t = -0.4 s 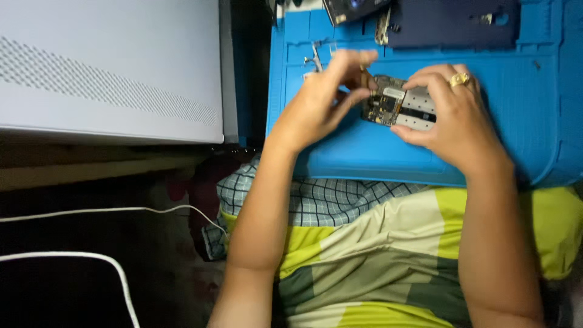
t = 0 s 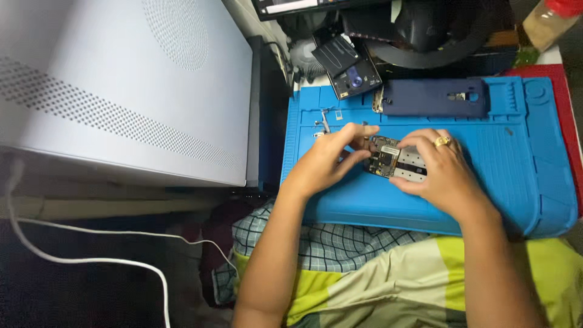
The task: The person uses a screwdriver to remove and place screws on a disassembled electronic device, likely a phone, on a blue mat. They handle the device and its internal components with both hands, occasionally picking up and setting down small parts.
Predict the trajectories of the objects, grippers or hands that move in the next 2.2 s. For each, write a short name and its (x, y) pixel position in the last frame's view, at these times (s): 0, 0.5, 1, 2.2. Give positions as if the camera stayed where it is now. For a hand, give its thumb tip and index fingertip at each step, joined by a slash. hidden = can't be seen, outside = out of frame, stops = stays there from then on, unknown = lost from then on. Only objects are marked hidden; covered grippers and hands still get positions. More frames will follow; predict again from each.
left hand: (367, 154)/(376, 131) (361, 150)/(365, 127) (363, 149)/(365, 125) (374, 160)/(389, 140)

